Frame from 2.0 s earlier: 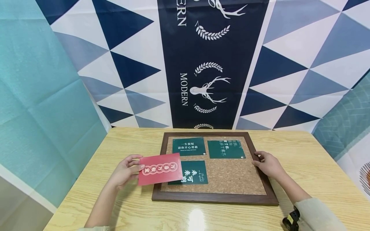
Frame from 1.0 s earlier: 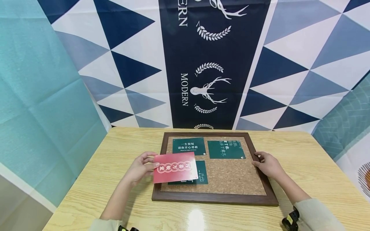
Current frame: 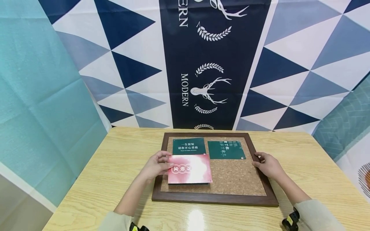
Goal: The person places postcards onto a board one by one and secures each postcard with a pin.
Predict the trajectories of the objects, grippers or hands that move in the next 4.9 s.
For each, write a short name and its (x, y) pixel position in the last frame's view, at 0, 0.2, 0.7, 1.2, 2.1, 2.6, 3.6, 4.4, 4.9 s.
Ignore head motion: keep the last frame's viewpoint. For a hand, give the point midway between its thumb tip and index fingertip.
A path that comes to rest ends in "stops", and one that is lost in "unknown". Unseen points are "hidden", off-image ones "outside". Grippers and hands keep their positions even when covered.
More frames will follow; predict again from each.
red postcard: (190, 169) (192, 169) (197, 170) (203, 170) (215, 171) (221, 173) (227, 173) (229, 174) (230, 174)
left hand: (179, 160) (181, 160) (186, 161) (193, 160) (204, 161) (210, 162) (217, 163) (219, 164) (220, 166)

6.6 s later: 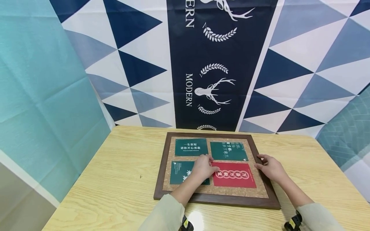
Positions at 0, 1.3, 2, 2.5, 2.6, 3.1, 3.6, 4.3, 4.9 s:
left hand: (222, 165) (213, 169) (207, 169) (199, 170) (197, 169) (190, 168) (182, 168) (168, 167) (151, 166)

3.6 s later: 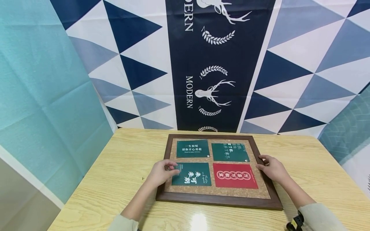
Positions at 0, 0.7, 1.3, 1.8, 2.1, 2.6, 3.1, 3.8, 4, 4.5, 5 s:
left hand: (184, 169) (169, 168) (153, 167) (148, 172) (148, 177) (149, 179) (150, 179) (148, 176) (148, 175) (148, 172) (149, 169)

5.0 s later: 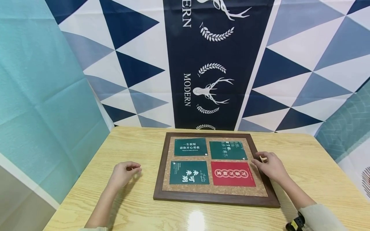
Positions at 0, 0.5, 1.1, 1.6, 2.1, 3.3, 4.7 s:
small metal pin: hidden (143, 167) (148, 166) (153, 165) hidden hidden hidden
left hand: (147, 168) (149, 167) (154, 166) (158, 164) (165, 163) (176, 164) (191, 165)
right hand: (260, 157) (259, 157) (256, 158) (253, 158) (250, 160) (243, 163) (238, 167)

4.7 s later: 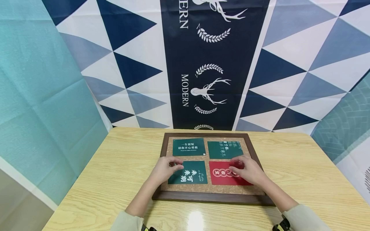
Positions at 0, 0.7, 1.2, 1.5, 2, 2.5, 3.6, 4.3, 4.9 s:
left hand: (189, 165) (195, 166) (202, 168) (206, 169) (212, 174) (217, 179) (222, 184) stops

